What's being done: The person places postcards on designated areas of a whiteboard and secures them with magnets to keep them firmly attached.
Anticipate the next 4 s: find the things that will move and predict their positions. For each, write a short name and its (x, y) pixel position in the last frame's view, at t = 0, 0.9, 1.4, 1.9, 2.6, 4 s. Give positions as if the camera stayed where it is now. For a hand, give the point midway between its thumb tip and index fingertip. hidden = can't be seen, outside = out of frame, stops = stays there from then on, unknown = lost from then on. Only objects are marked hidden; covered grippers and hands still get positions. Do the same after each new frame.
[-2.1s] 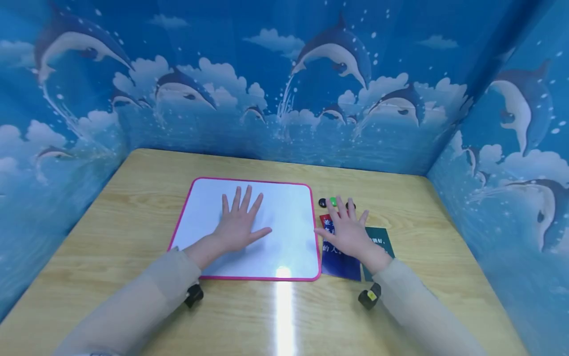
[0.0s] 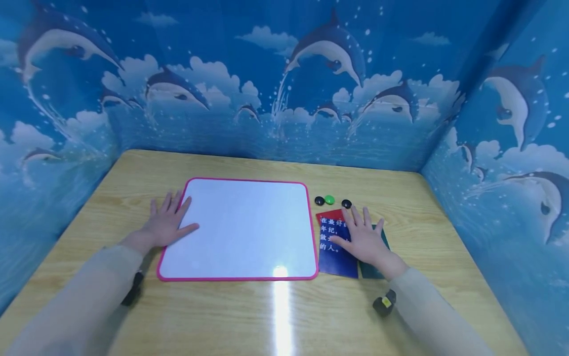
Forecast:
right hand: (337, 223) (347, 230) (348, 231) (352, 225) (357, 219) (352, 210)

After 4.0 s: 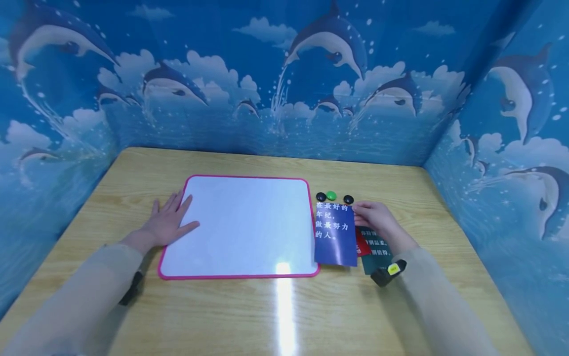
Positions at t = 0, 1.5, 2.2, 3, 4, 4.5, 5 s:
blue postcard: (335, 233) (297, 230) (295, 231) stops
right hand: (353, 206) (311, 202) (307, 203) (306, 204) (293, 216) (287, 234) (303, 210)

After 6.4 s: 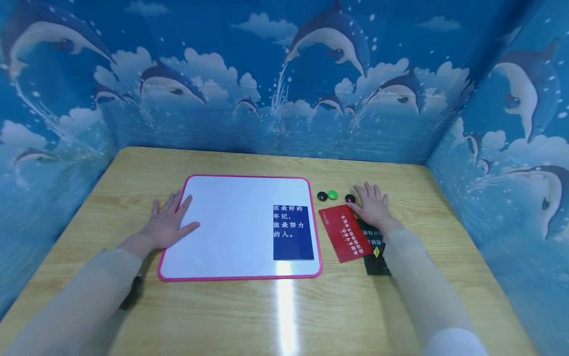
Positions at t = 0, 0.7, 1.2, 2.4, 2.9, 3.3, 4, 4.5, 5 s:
round black magnet: (350, 199) (350, 198) (351, 196) (337, 188) (329, 190) (320, 190) (302, 197) (296, 202) (290, 204)
right hand: (351, 194) (350, 198) (351, 196) (336, 189) (329, 191) (318, 191) (300, 198) (293, 203) (288, 205)

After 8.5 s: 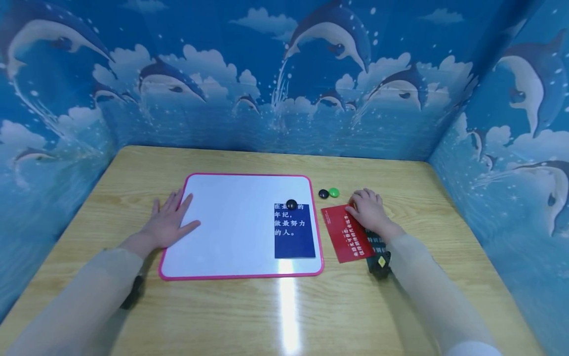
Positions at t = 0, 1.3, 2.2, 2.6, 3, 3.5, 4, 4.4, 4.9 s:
red postcard: (348, 232) (345, 227) (324, 213) (313, 214) (289, 218) (267, 221) (247, 225) (241, 227) (239, 226)
right hand: (348, 206) (354, 199) (343, 185) (333, 185) (315, 186) (288, 186) (272, 190) (267, 193) (262, 197)

